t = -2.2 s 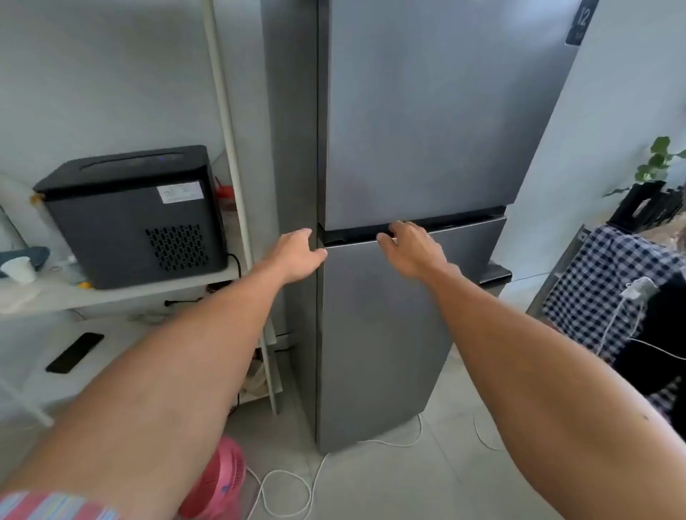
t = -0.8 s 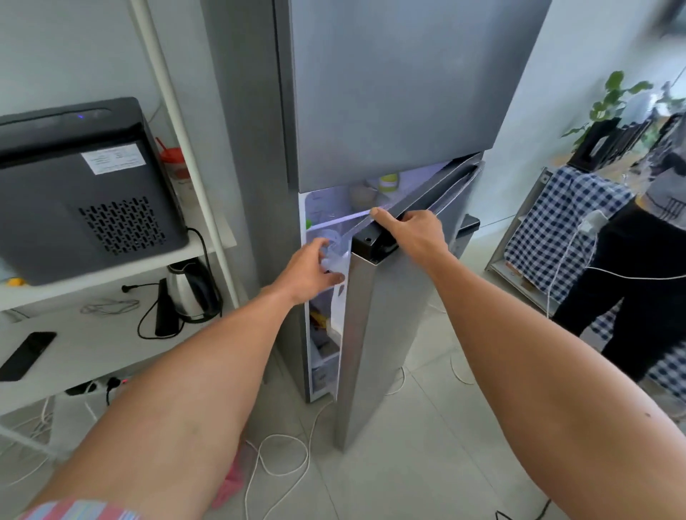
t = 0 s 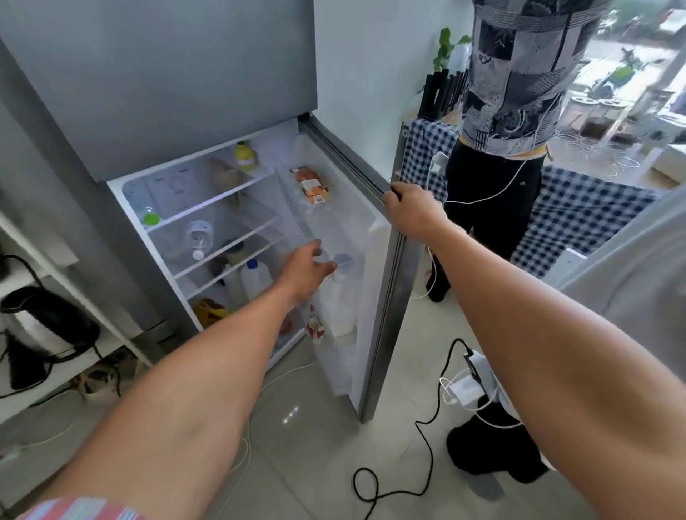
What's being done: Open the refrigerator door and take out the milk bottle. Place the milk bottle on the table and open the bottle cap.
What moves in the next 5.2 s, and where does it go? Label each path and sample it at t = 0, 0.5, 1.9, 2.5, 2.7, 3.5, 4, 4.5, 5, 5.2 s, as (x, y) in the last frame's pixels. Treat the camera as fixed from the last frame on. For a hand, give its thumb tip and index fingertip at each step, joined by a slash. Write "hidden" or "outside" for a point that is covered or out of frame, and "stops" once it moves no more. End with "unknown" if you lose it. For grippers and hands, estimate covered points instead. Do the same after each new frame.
grey lower refrigerator door: (348, 257) (353, 241) (349, 259) (223, 292) (186, 289) (171, 258) (159, 266) stops
white plastic milk bottle: (340, 300) (340, 300) (295, 304) (144, 302) (95, 293) (39, 276) (54, 266) (212, 253) (445, 359) (616, 519)
blue bottle cap: (343, 261) (343, 261) (283, 253) (128, 234) (73, 224) (12, 215) (30, 198) (178, 183) (466, 287) outside
left hand: (336, 263)/(325, 243) (358, 280)/(344, 277) (277, 276)/(276, 289) (120, 250)/(140, 271) (68, 243)/(96, 264) (23, 247)/(22, 260) (38, 224)/(38, 241) (185, 201)/(178, 221) (430, 279)/(424, 307) (619, 415)/(616, 468)
right hand: (391, 194)/(394, 210) (418, 189)/(425, 200) (402, 196)/(404, 214) (231, 231)/(258, 235) (181, 226)/(208, 225) (164, 221)/(141, 182) (175, 258)/(177, 272) (270, 260)/(260, 278) (494, 383)/(458, 379) outside

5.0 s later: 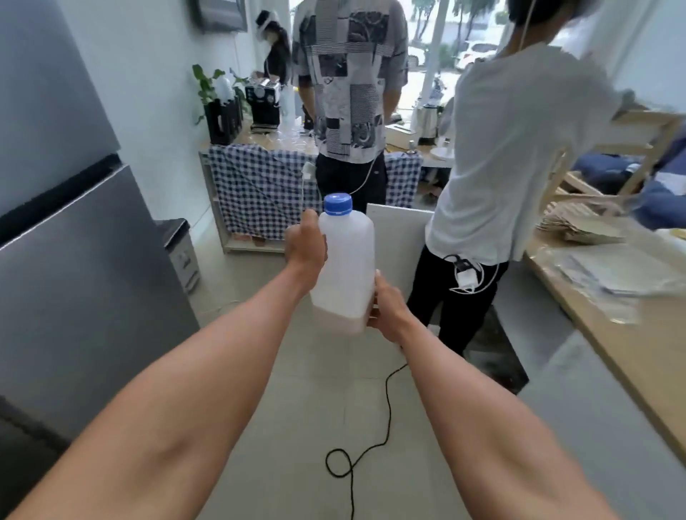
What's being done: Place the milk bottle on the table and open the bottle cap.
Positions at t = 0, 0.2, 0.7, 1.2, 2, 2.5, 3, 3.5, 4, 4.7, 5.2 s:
white plastic milk bottle: (344, 268) (447, 286) outside outside outside outside outside outside outside outside outside
blue bottle cap: (338, 204) (460, 221) outside outside outside outside outside outside outside outside outside
left hand: (313, 219)/(319, 234) (424, 233)/(432, 250) outside outside outside outside outside outside outside outside outside
right hand: (374, 272)/(355, 288) (472, 296)/(452, 311) outside outside outside outside outside outside outside outside outside

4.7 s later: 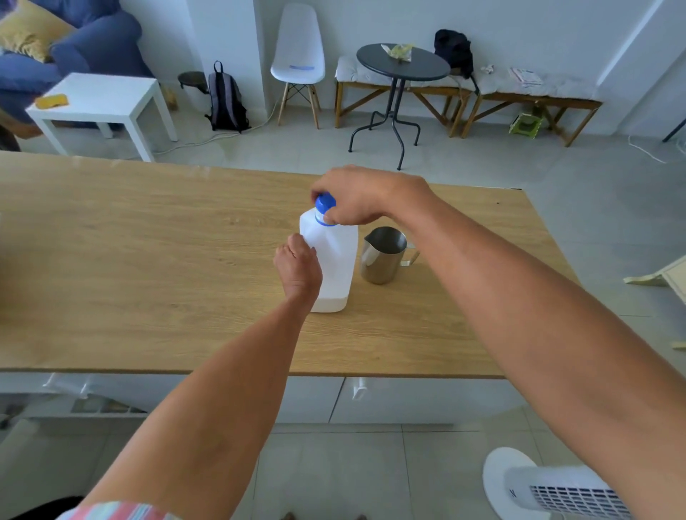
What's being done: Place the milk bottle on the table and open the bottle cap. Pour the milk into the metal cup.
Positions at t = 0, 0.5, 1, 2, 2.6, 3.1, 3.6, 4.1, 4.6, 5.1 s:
white plastic milk bottle: (330, 261) (329, 258) (330, 257) (330, 256) (331, 257) (328, 255) (324, 269) (323, 262) (303, 251) (303, 245)
blue bottle cap: (326, 203) (385, 251) (384, 315) stops
left hand: (300, 242)/(310, 259) (300, 244)/(302, 257) (301, 245)/(306, 259) (297, 245)/(297, 255) (303, 238)/(300, 255) (324, 200)/(309, 222) (343, 218)/(328, 238) (349, 221)/(334, 238) (352, 215)/(339, 232) (354, 215)/(342, 230)
right hand: (328, 212)/(320, 205) (372, 263)/(383, 247) (372, 324)/(384, 309) (421, 236)/(410, 241) (393, 267)/(386, 276) (385, 274)/(376, 277) (386, 273)/(377, 278) (388, 270)/(377, 277) stops

